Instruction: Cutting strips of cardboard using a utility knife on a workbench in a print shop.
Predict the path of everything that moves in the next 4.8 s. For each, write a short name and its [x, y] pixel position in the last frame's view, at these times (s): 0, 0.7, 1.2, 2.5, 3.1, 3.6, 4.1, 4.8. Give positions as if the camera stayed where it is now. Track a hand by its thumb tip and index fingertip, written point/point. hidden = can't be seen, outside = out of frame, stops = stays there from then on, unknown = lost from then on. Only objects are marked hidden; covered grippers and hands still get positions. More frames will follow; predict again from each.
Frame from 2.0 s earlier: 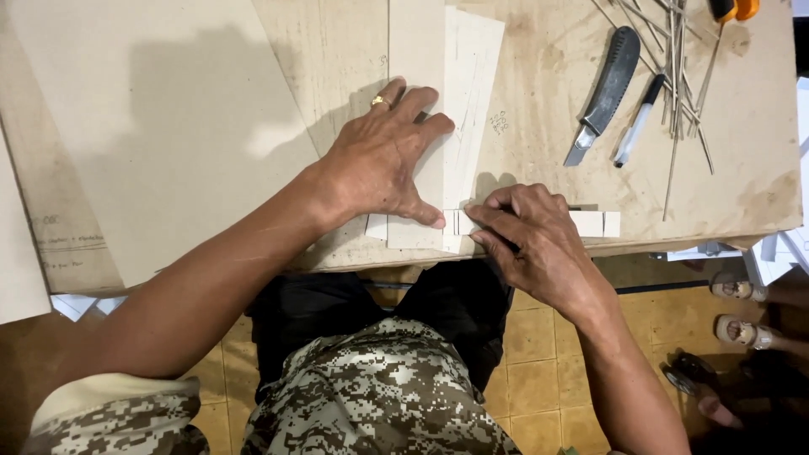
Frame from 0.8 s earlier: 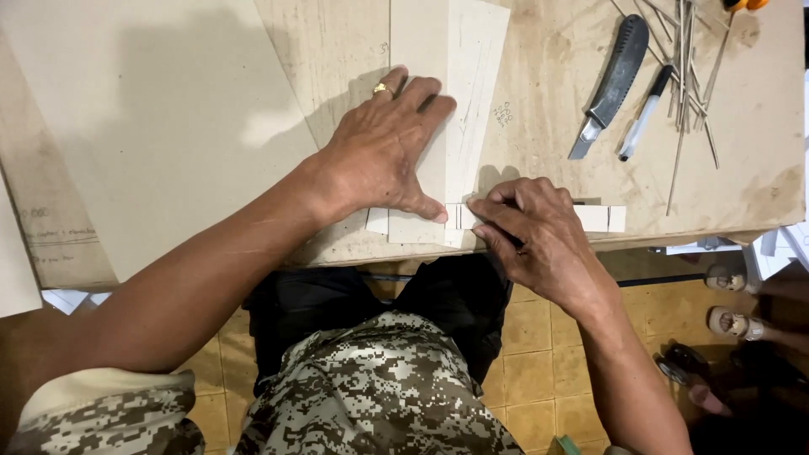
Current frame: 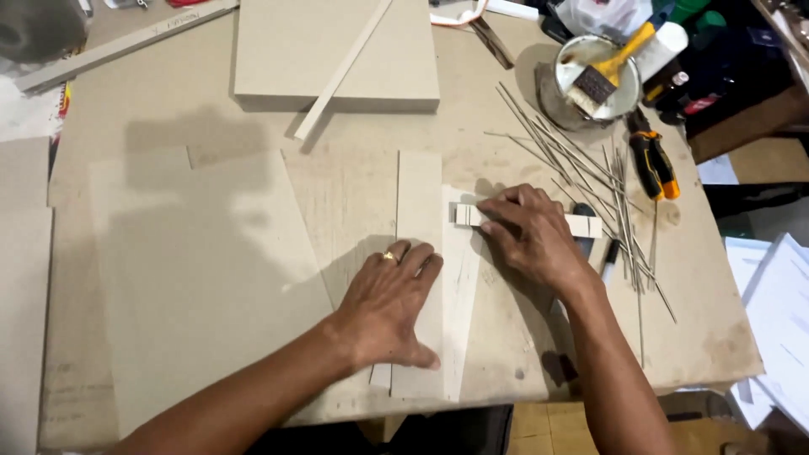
small marked cardboard gauge strip: [528, 221] [509, 198] [510, 197] [508, 198] [509, 198] [509, 197] [509, 199] [516, 360]
long cardboard straightedge strip: [418, 272] [419, 271] [418, 273] [417, 272] [418, 271] [419, 271] [418, 271] [418, 254]
left hand: [433, 367]/[435, 265] [433, 379]/[442, 254] [434, 386]/[443, 257] [434, 384]/[447, 258] [434, 384]/[447, 258] [434, 385]/[447, 258] [433, 381]/[448, 257] [433, 376]/[435, 256]
right hand: [489, 229]/[482, 212] [469, 215]/[461, 196] [471, 217]/[462, 195] [468, 217]/[462, 195] [468, 215]/[463, 194] [469, 215]/[463, 194] [469, 217]/[462, 196] [480, 386]/[470, 354]

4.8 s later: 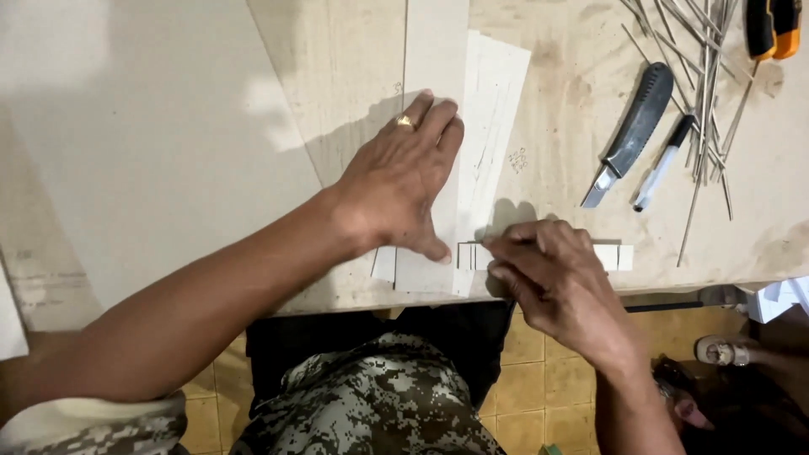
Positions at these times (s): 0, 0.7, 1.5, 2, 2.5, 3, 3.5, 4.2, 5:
small marked cardboard gauge strip: [544, 257] [541, 265] [543, 265] [599, 251] [655, 237] [710, 224] stops
black utility knife: [633, 131] [633, 131] [633, 131] [633, 131] [616, 125] [582, 104] [498, 101] [482, 95] [477, 241]
long cardboard straightedge strip: [431, 126] [433, 130] [433, 131] [434, 150] [435, 156] [434, 152] [434, 147] [433, 148] [437, 142]
left hand: [442, 268]/[453, 130] [444, 263]/[452, 137] [441, 262]/[450, 140] [436, 255]/[452, 130] [442, 252]/[453, 118] [439, 248]/[455, 106] [437, 251]/[454, 107] [436, 256]/[453, 108] [448, 253]/[463, 101]
right hand: [495, 280]/[487, 247] [489, 282]/[482, 254] [488, 278]/[482, 252] [676, 208]/[678, 188] [646, 151]/[612, 117] [583, 136]/[597, 84] [490, 131]/[511, 82] [478, 117]/[490, 71] [469, 287]/[485, 226]

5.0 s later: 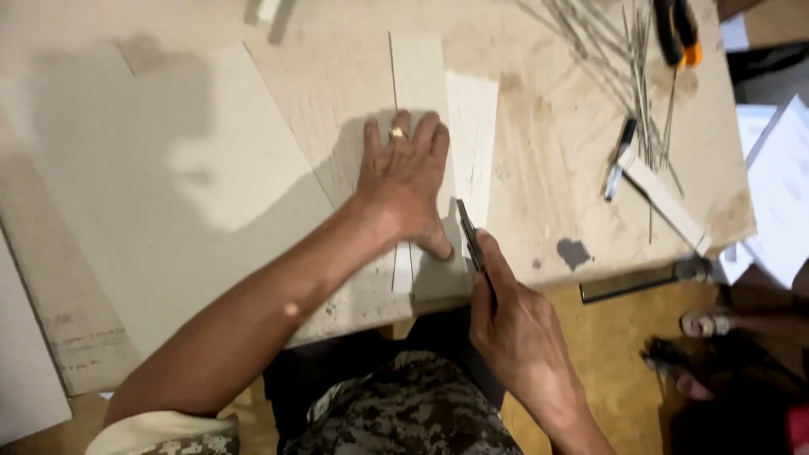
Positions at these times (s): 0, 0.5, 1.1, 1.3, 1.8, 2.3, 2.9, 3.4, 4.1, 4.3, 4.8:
black utility knife: [474, 246] [480, 339] [505, 344] [519, 232] [461, 114] [457, 109] [474, 200] [484, 330] [513, 237] [481, 148] [463, 120]
left hand: [451, 260]/[444, 128] [445, 264]/[438, 133] [446, 265]/[440, 128] [449, 265]/[445, 130] [447, 262]/[441, 140] [447, 268]/[440, 144] [443, 267]/[440, 139] [449, 267]/[440, 136] [451, 266]/[444, 136] [449, 272]/[441, 142] [451, 269]/[441, 142]
right hand: [477, 285]/[481, 231] [477, 389]/[486, 331] [502, 389]/[514, 340] [509, 269]/[522, 222] [465, 146]/[466, 104] [454, 133]/[454, 97] [476, 236]/[477, 183] [482, 377]/[491, 315] [504, 272]/[519, 224] [476, 181]/[486, 129] [464, 146]/[465, 107]

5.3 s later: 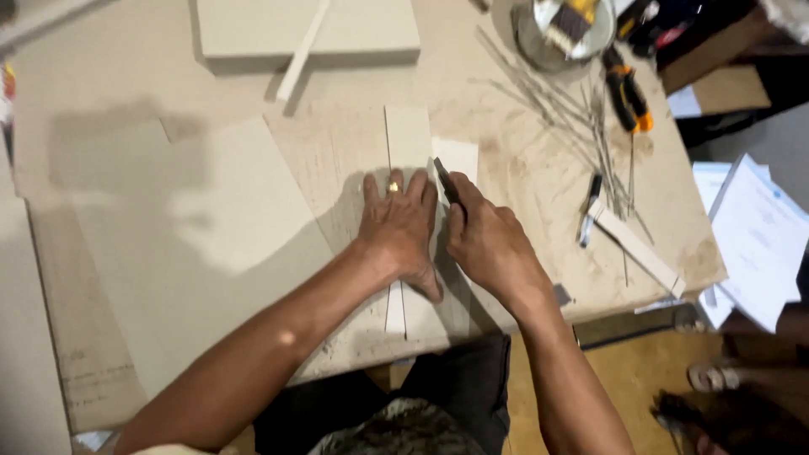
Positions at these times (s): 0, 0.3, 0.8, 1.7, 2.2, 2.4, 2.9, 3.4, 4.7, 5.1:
black utility knife: [449, 190] [458, 270] [470, 372] [450, 182] [445, 174] [443, 163] [463, 321] [471, 385] [514, 308] [519, 276]
narrow cardboard strip: [445, 236] [445, 236] [445, 236] [445, 236] [445, 236] [445, 236] [445, 236] [445, 236] [440, 240] [425, 128]
left hand: [439, 305]/[430, 190] [433, 301]/[429, 190] [439, 306]/[429, 186] [438, 307]/[430, 192] [438, 308]/[429, 195] [437, 311]/[424, 198] [443, 308]/[434, 185] [441, 307]/[432, 188] [446, 307]/[449, 261] [399, 214]/[396, 194]
right hand: [455, 209]/[452, 175] [466, 308]/[463, 266] [472, 432]/[478, 368] [452, 204]/[454, 168] [445, 194]/[444, 159] [446, 181]/[441, 152] [467, 359]/[470, 309] [472, 437]/[479, 374] [471, 327]/[482, 328] [491, 293]/[500, 299]

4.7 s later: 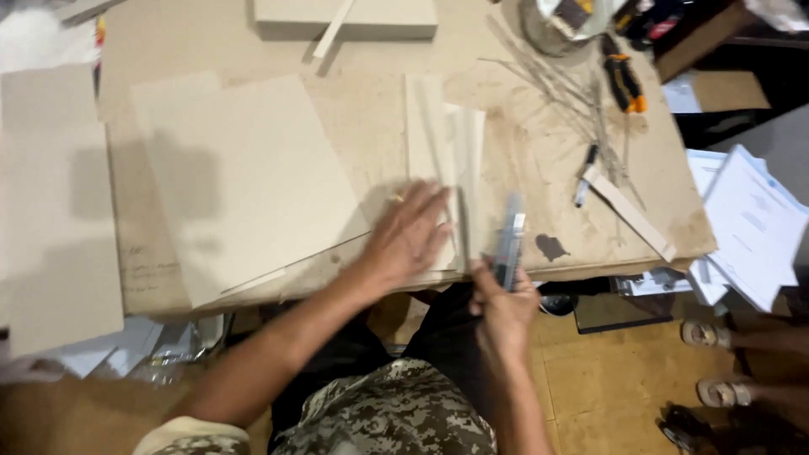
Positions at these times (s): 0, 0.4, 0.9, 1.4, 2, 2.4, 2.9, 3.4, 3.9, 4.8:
black utility knife: [511, 244] [515, 213] [511, 199] [473, 225] [441, 250] [453, 227] [598, 127] [528, 156] [530, 156] [531, 174]
long cardboard straightedge strip: [429, 167] [429, 167] [429, 167] [451, 204] [307, 128] [307, 118] [356, 160] [394, 165] [376, 160] [376, 160]
narrow cardboard strip: [446, 164] [438, 76] [336, 10] stops
thin cardboard sliver: hidden hidden hidden [448, 133] [446, 169] [404, 177] [525, 110] [510, 100] stops
rectangular cardboard panel: [58, 238] [58, 238] [58, 238] [58, 238] [58, 238] [58, 238] [58, 238] [58, 238] [9, 236] [247, 211]
left hand: [449, 232]/[454, 194] [412, 158]/[410, 144] [421, 152]/[396, 108] [430, 214]/[411, 181] [313, 212]/[300, 187] [314, 221]/[294, 192] [321, 223]/[306, 195] [411, 204]/[389, 163] [137, 238]/[3, 223] [263, 235]/[291, 225]
right hand: [472, 261]/[481, 263] [490, 228]/[499, 237] [491, 216]/[496, 218] [456, 242]/[456, 235] [429, 264]/[453, 254] [454, 256]/[461, 235] [591, 153]/[596, 133] [525, 169]/[537, 151] [535, 169]/[542, 161] [348, 245]/[345, 212]

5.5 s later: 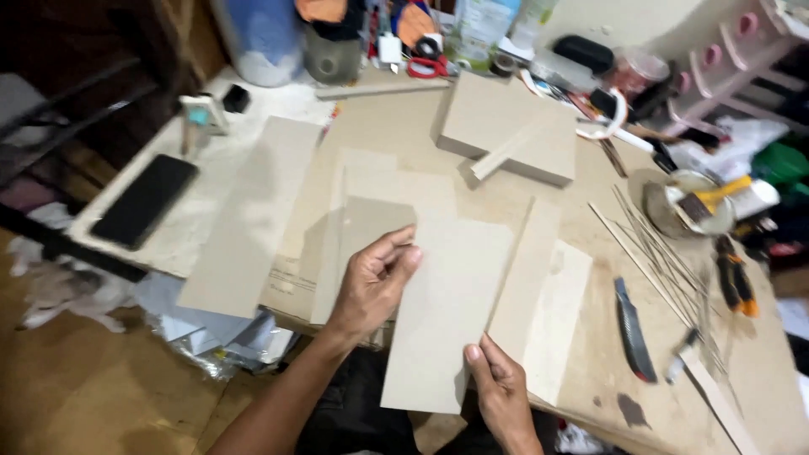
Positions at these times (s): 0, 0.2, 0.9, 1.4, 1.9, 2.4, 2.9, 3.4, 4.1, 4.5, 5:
rectangular cardboard panel: [446, 310] [466, 293] [452, 294] [443, 275] [413, 180] [506, 242] [405, 224] [409, 237] [348, 236] [356, 232] [353, 226]
large cardboard sheet: [386, 215] [386, 215] [384, 246] [383, 235] [329, 200] [423, 205] [513, 199] [503, 213] [456, 214] [460, 215] [453, 212]
left hand: [420, 260]/[418, 231] [419, 307]/[411, 268] [380, 229]/[360, 169] [361, 171]/[354, 152] [334, 118]/[347, 111] [393, 172]/[401, 143] [415, 225]/[394, 194] [404, 221]/[386, 215] [354, 237]/[327, 226] [356, 235]/[334, 227] [359, 236]/[323, 209]
right hand: [470, 347]/[464, 326] [486, 336]/[481, 324] [481, 303]/[493, 281] [475, 294]/[491, 270] [464, 219]/[465, 227] [514, 277]/[513, 285] [445, 256]/[445, 247] [492, 243]/[509, 241] [443, 254]/[466, 231] [400, 279]/[395, 274] [389, 280]/[386, 277]

